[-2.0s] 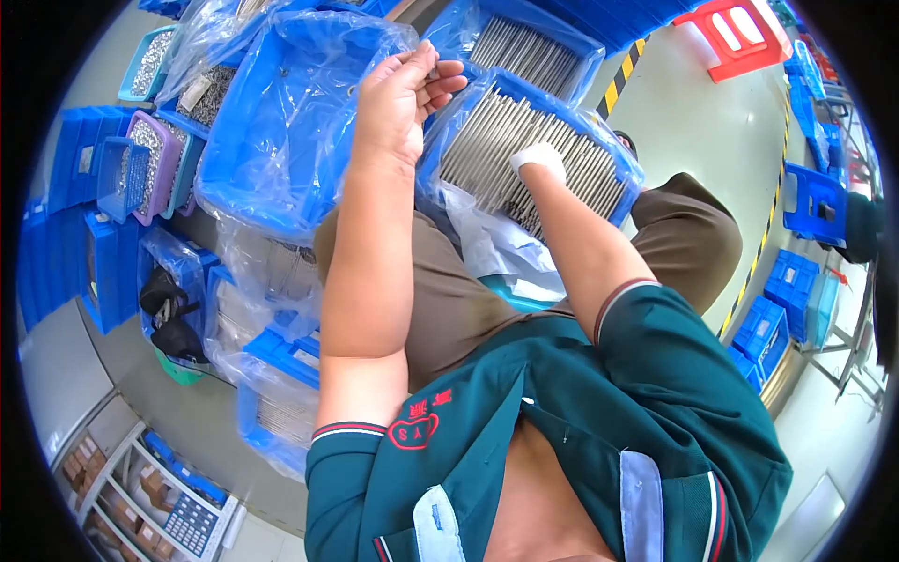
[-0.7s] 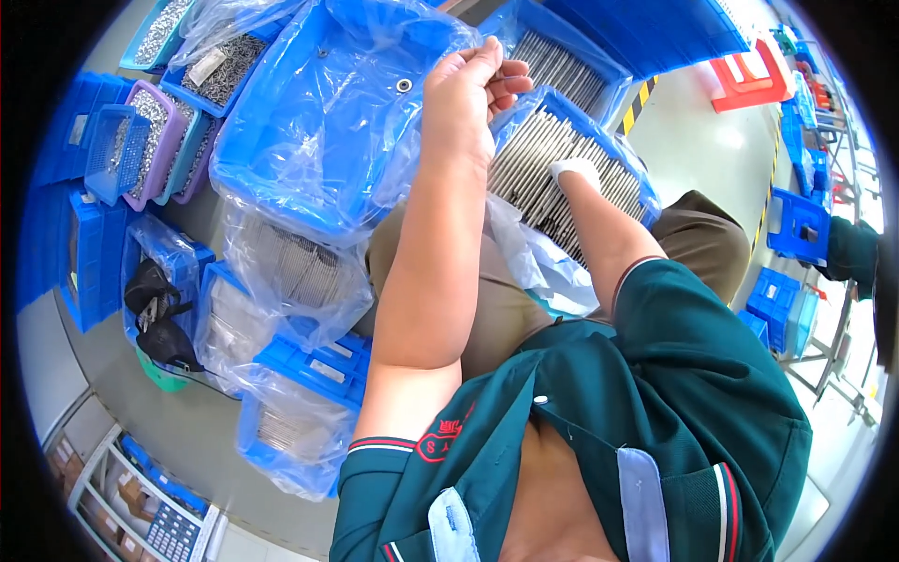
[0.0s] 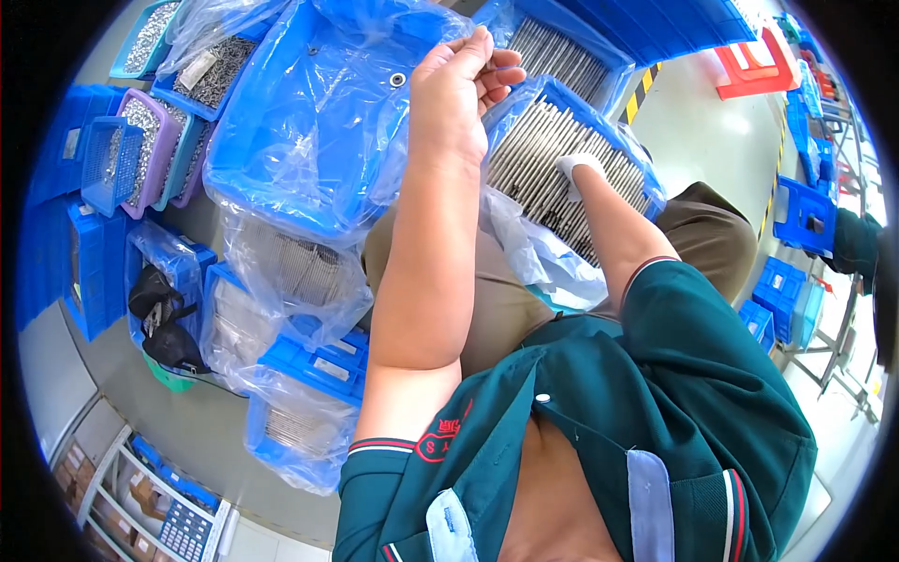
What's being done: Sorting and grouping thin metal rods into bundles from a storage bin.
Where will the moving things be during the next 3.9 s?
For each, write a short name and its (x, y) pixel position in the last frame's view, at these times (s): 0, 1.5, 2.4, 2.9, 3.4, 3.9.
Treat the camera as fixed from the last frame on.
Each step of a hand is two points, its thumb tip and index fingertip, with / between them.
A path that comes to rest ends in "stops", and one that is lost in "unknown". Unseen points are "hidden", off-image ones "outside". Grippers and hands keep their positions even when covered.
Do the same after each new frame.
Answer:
small round metal ring gauge: (487, 63) (478, 56) (513, 92) (623, 144) (586, 193) hidden
bundle of thin metal rods: hidden hidden (608, 186) (711, 163) (685, 225) (656, 295)
left hand: (484, 31)/(494, 44) (468, 30)/(479, 42) (508, 71)/(518, 85) (604, 134)/(639, 141) (582, 180)/(588, 172) (670, 253)/(670, 227)
right hand: (563, 162)/(572, 168) (605, 168)/(613, 171) (641, 149)/(633, 156) (722, 186)/(706, 184) (662, 262)/(654, 261) (671, 327)/(633, 334)

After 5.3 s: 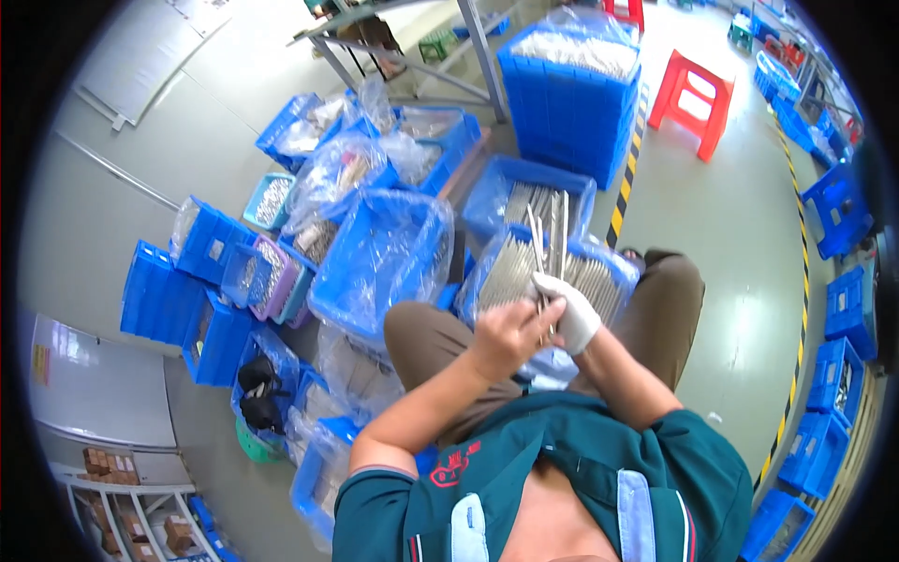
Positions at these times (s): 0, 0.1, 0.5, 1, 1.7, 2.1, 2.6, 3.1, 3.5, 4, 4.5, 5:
small round metal ring gauge: hidden hidden hidden hidden (460, 212) (472, 219) (473, 222) (455, 226) (476, 229) (491, 234) (484, 230) (490, 239)
bundle of thin metal rods: (549, 264) (561, 268) (579, 247) (533, 244) (533, 231) (533, 234) (533, 239) (535, 241) (528, 245) (530, 243) (527, 250) (526, 258)
left hand: (556, 333)/(562, 305) (543, 337)/(540, 303) (515, 295)/(527, 297) (506, 270)/(526, 271) (446, 199)/(468, 209) (467, 209)/(482, 216) (474, 218)/(486, 220) (458, 219)/(464, 222) (478, 226)/(483, 224) (495, 241)/(496, 229) (481, 227)/(483, 226) (493, 247)/(495, 234)
right hand: (545, 275)/(538, 290) (554, 271)/(549, 281) (561, 253)/(555, 272) (517, 274)/(521, 290) (553, 254)/(558, 256) (555, 254)/(560, 253) (554, 261)/(557, 260) (553, 263)/(556, 264) (547, 261)/(555, 268) (548, 260)/(555, 263) (548, 266)/(560, 272) (544, 270)/(557, 276)

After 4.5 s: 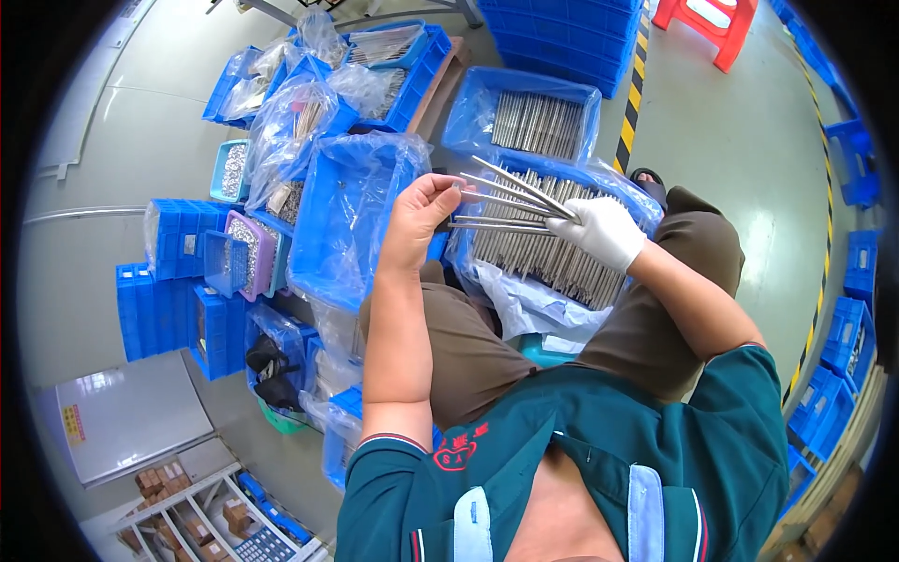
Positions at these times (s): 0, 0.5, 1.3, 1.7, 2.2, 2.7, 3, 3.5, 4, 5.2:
small round metal ring gauge: (461, 188) (471, 201) (469, 200) (444, 183) (460, 198) (441, 191) (440, 176) (435, 169) (429, 162) (414, 170)
bundle of thin metal rods: (523, 202) (522, 214) (517, 233) (522, 241) (519, 250) (519, 250) (507, 231) (516, 228) (545, 130) (548, 131)
left hand: (456, 188)/(460, 181) (477, 214)/(477, 192) (471, 206)/(473, 190) (439, 182)/(447, 174) (464, 202)/(471, 188) (435, 187)/(441, 182) (422, 170)/(445, 167) (486, 162)/(493, 162) (421, 154)/(433, 153) (402, 163)/(422, 162)
right hand: (552, 225)/(567, 227) (548, 232)/(564, 233) (544, 240)/(559, 242) (547, 251)/(560, 248) (543, 259)/(557, 258) (544, 260)/(557, 257) (535, 276)/(547, 276) (529, 254)/(554, 262) (561, 152)/(565, 154) (561, 111)/(567, 106)

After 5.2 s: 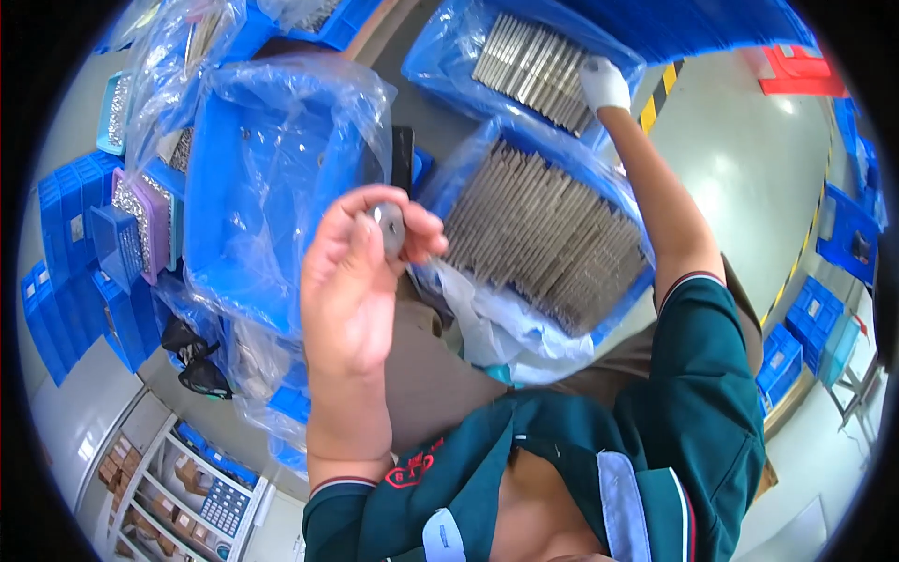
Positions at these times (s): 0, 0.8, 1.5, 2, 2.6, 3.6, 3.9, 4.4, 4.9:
small round metal ring gauge: (386, 229) (388, 241) (387, 217) (383, 212) (410, 204) hidden hidden hidden hidden
bundle of thin metal rods: hidden hidden hidden hidden (581, 268) (548, 363) (540, 360) (534, 361) (529, 364)
left hand: (362, 222)/(398, 193) (370, 232)/(396, 221) (364, 202)/(392, 193) (360, 199)/(394, 191) (392, 192)/(416, 191) (541, 274)/(544, 283) (525, 276)/(531, 283) (515, 297)/(520, 289) (484, 261)/(482, 245)
right hand: (585, 65)/(592, 59) (600, 233)/(614, 239) (593, 223)/(609, 221) (615, 234)/(622, 237) (595, 232)/(589, 240) (546, 367)/(531, 365) (547, 342)/(517, 353) (527, 355)/(510, 350) (521, 384)/(497, 363)

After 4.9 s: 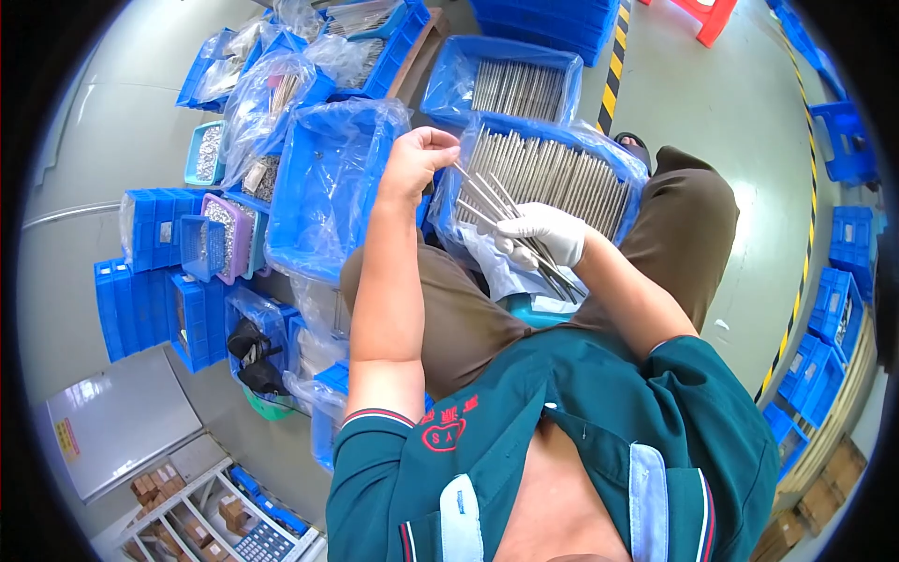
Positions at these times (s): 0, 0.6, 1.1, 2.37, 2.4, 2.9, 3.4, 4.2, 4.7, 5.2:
small round metal ring gauge: hidden hidden hidden hidden hidden hidden hidden (434, 129) (438, 132) (452, 142)
bundle of thin metal rods: (513, 229) (534, 205) (578, 176) (564, 203) (565, 203) (519, 249) (477, 187) (528, 119) (522, 121) (518, 120)
left hand: (456, 150)/(455, 144) (406, 142)/(415, 133) (482, 180)/(486, 173) (524, 206)/(539, 227) (514, 203)/(528, 224) (492, 153)/(483, 175) (381, 108)/(399, 111) (414, 122)/(434, 120) (431, 130)/(441, 127) (460, 148)/(463, 147)
right hand: (502, 229)/(488, 232) (526, 213)/(531, 217) (574, 136)/(556, 134) (591, 119)/(578, 126) (603, 118)/(588, 132) (547, 260)/(517, 292) (503, 214)/(519, 236) (546, 159)/(552, 165) (549, 159)/(556, 155) (552, 156)/(561, 146)

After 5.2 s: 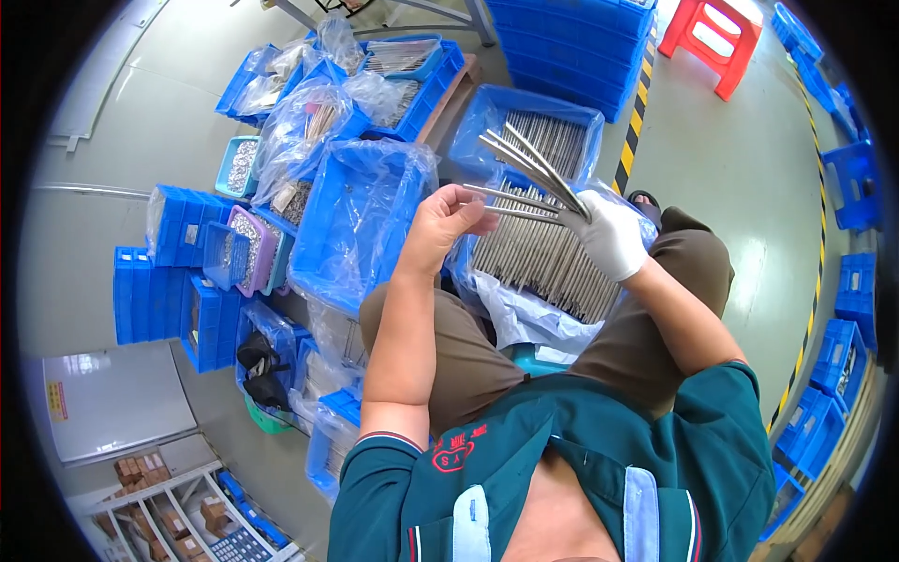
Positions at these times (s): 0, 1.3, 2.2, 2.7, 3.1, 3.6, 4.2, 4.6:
small round metal ring gauge: (475, 198) (460, 194) (440, 190) (456, 192) (470, 208) (454, 195) (464, 200) (467, 206)
bundle of thin metal rods: (537, 181) (536, 191) (539, 191) (529, 226) (525, 229) (526, 235) (526, 231) (530, 224)
left hand: (481, 205)/(484, 203) (461, 195)/(467, 187) (443, 188)/(449, 185) (451, 191)/(468, 194) (472, 213)/(480, 200) (456, 199)/(466, 188) (469, 209)/(472, 193) (469, 200)/(470, 209)
right hand: (565, 217)/(574, 208) (560, 224)/(572, 220) (564, 224)/(569, 220) (553, 244)/(551, 252) (550, 250)/(548, 259) (550, 254)/(550, 266) (553, 252)/(553, 251) (559, 244)/(571, 243)

